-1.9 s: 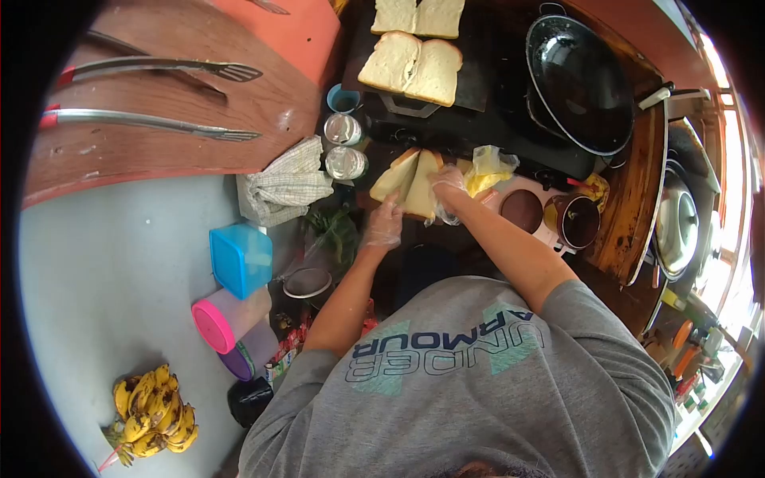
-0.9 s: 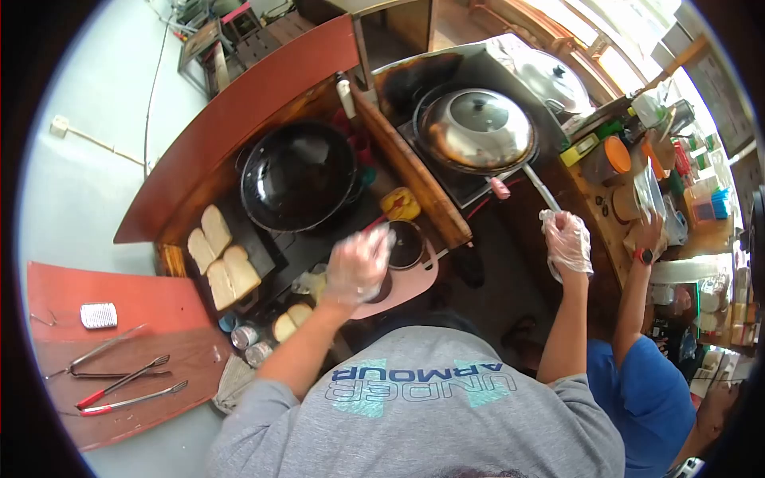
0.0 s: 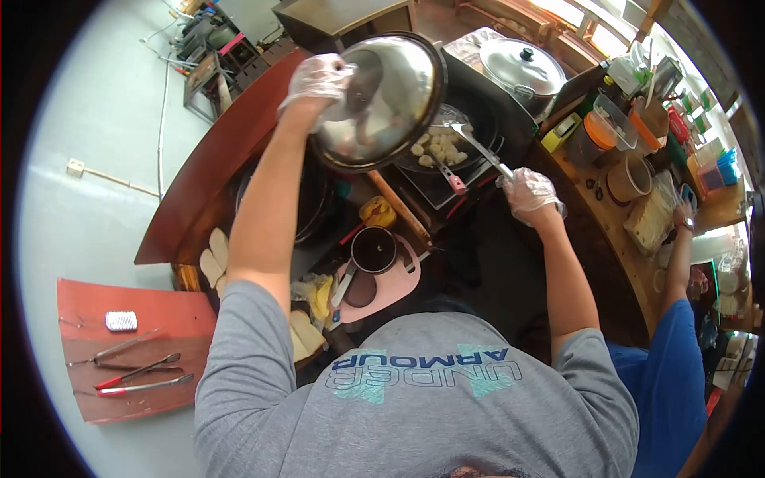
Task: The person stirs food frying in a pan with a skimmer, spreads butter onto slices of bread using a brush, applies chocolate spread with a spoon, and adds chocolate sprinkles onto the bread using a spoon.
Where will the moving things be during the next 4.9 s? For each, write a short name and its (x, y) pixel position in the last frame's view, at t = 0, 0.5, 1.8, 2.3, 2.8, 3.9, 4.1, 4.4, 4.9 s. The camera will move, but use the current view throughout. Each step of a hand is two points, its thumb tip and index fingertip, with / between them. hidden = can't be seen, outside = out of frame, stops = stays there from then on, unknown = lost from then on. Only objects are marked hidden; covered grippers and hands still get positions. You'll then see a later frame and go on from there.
domed steel lid with black knob: (375, 102) (260, 207) (278, 195) stops
long steel mesh skimmer: (480, 148) (467, 150) (488, 133) (499, 129) (503, 136) (476, 144) (489, 141) (480, 134) (471, 125)
steel spatula with pink handle: (445, 171) (445, 171) (406, 134) (403, 135) (438, 151) (405, 140) (396, 136) (424, 134) (401, 148)
left hand: (352, 70)/(344, 71) (244, 180)/(237, 184) (392, 132)/(387, 142) (382, 135)/(381, 137) (409, 179)/(419, 165) (384, 160)/(384, 157) (379, 156)/(379, 152) (405, 146)/(405, 146) (377, 165)/(378, 164)
right hand: (507, 183)/(517, 185) (499, 182)/(516, 191) (510, 176)/(515, 188) (528, 175)/(528, 178) (543, 176)/(544, 185) (504, 183)/(509, 191) (513, 186)/(521, 194) (500, 168)/(505, 175) (489, 164)/(493, 167)

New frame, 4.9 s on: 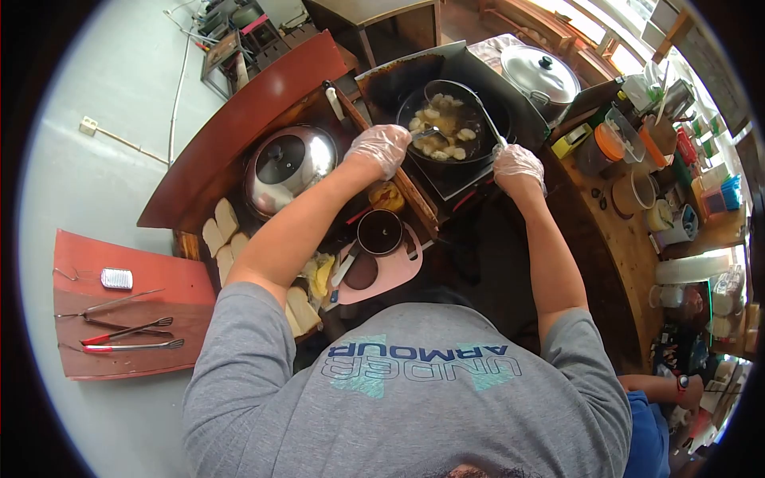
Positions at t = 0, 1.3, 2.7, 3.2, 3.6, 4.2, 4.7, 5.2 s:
long steel mesh skimmer: (488, 119) (493, 123) (501, 118) (468, 149) (468, 166) (468, 175) stops
steel spatula with pink handle: (418, 134) (412, 134) (410, 114) (413, 141) (407, 144) stops
red butter brush: (360, 215) (360, 215) (360, 215) (360, 215) (360, 215) (366, 211) (374, 201) (367, 207)
left hand: (395, 146)/(396, 146) (393, 142)/(397, 143) (384, 133)/(386, 132) (392, 157)/(387, 151) (338, 222)/(339, 227) (357, 211)/(356, 211) (366, 208)/(366, 205) (362, 211)/(365, 212)
right hand: (501, 158)/(505, 161) (516, 160)/(521, 168) (522, 153)/(530, 167) (476, 191)/(487, 190) (468, 212)/(472, 206) (510, 210)/(489, 222) (485, 257)/(480, 267) (480, 268)/(482, 278)

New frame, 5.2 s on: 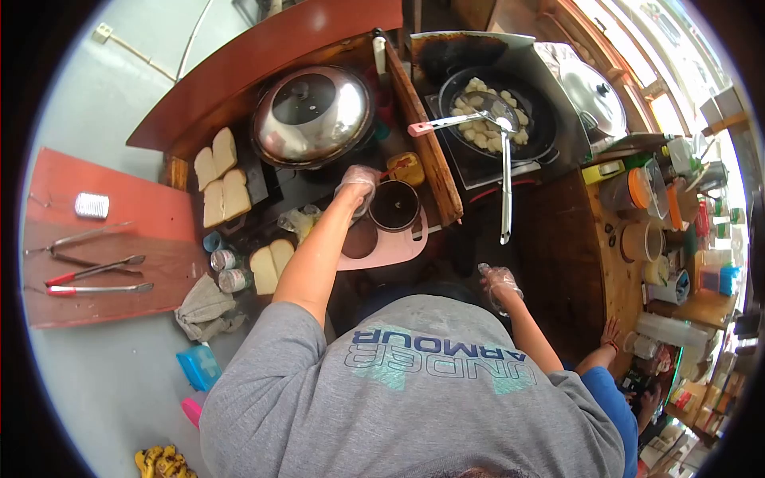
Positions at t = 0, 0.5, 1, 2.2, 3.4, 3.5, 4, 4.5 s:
red butter brush: (385, 174) (251, 236) (210, 198) (221, 209) (216, 178) (212, 185) (363, 171) (400, 167)
left hand: (379, 177)/(381, 179) (249, 259)/(255, 253) (200, 213)/(204, 203) (203, 218)/(211, 210) (213, 194)/(217, 196) (208, 199)/(212, 201) (344, 187)/(347, 186) (394, 168)/(395, 169)
right hand: (483, 268)/(482, 279) (387, 265)/(400, 273) (239, 211)/(252, 205) (246, 204)/(256, 202) (242, 202)/(254, 199) (243, 203)/(255, 201) (321, 264)/(332, 265) (436, 279)/(444, 290)

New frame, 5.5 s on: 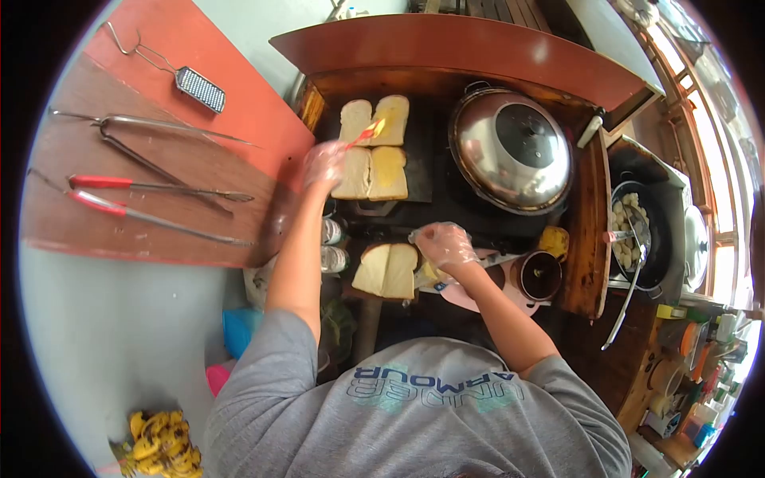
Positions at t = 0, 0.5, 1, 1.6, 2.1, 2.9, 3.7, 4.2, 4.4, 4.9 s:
red butter brush: (361, 137) (372, 107) (375, 124) (360, 131) (366, 109) (362, 138) (541, 250) (551, 239) (547, 240) (466, 249)
left hand: (341, 152)/(344, 149) (348, 113)/(358, 110) (347, 126)/(357, 125) (335, 142)/(343, 139) (340, 121)/(352, 115) (342, 146)/(350, 143) (517, 246)/(519, 244) (540, 237)/(539, 231) (538, 239)/(535, 235) (443, 267)/(448, 257)
right hand: (419, 240)/(425, 240) (392, 205)/(398, 207) (397, 197)/(403, 199) (396, 196)/(399, 197) (392, 196)/(398, 195) (394, 199)/(400, 199) (463, 319)/(459, 316) (539, 352)/(532, 354) (545, 350)/(539, 356) (513, 331)/(508, 338)

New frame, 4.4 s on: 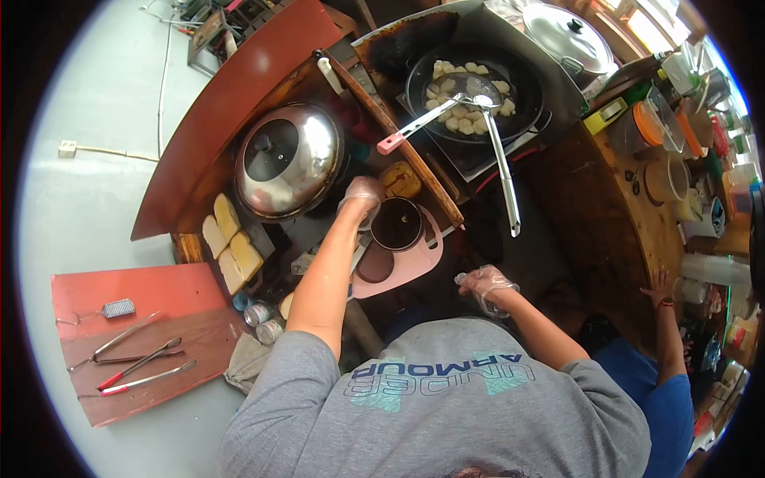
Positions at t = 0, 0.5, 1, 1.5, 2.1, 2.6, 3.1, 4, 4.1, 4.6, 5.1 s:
red butter brush: (390, 185) (298, 267) (234, 281) (241, 291) (298, 317) (290, 302) (295, 309) (290, 318) (290, 317) (295, 314) (298, 321)
left hand: (377, 193)/(377, 192) (293, 293)/(295, 283) (233, 301)/(234, 293) (247, 317)/(247, 309) (293, 333)/(292, 323) (288, 324)/(288, 313) (292, 324)/(291, 318) (290, 334)/(287, 329) (289, 338)/(287, 330) (294, 329)/(293, 321) (296, 343)/(298, 336)
right hand: (459, 281)/(463, 289) (387, 297)/(397, 302) (258, 271)/(261, 267) (263, 276)/(266, 277) (326, 325)/(335, 319) (325, 324)/(340, 317) (325, 325)/(342, 316) (339, 306)/(333, 299) (336, 308)/(332, 301) (330, 322)/(336, 313) (330, 318)/(336, 313)

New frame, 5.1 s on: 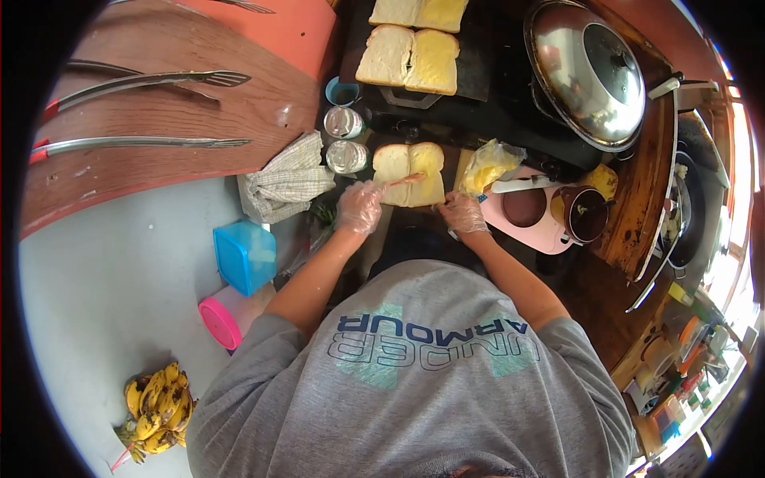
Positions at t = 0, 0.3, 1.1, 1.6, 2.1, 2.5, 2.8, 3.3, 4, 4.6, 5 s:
red butter brush: (403, 180) (406, 168) (411, 161) (415, 199) (384, 66) (397, 75) (496, 144) (540, 160) (589, 182) stops
round tub of chocolate spread: (582, 212) (582, 212) (582, 212) (582, 212) (582, 212) (582, 212) (582, 212) (582, 212) (576, 216) (572, 194) (553, 161)
small metal spoon: hidden hidden hidden hidden hidden hidden hidden hidden (590, 224) (589, 223) (559, 200)
split-open white bread slice: (409, 59) (409, 59) (409, 59) (409, 59) (409, 58) (432, 70) stops
left hand: (376, 201)/(385, 194) (384, 195)/(392, 191) (386, 183)/(400, 174) (385, 210)/(394, 204) (371, 91)/(371, 93) (379, 92)/(382, 92) (477, 159)/(480, 157) (620, 207)/(617, 200) (581, 233)/(581, 231) (569, 228)/(574, 223) (546, 198)/(549, 199)
right hand: (438, 208)/(445, 207) (440, 206)/(445, 203) (443, 205)/(448, 204) (442, 204)/(448, 200) (446, 204)/(447, 199) (437, 203)/(436, 197) (474, 228)/(475, 221) (570, 260)/(562, 255) (584, 241)/(587, 242) (581, 233)/(591, 224) (559, 207)/(572, 200)

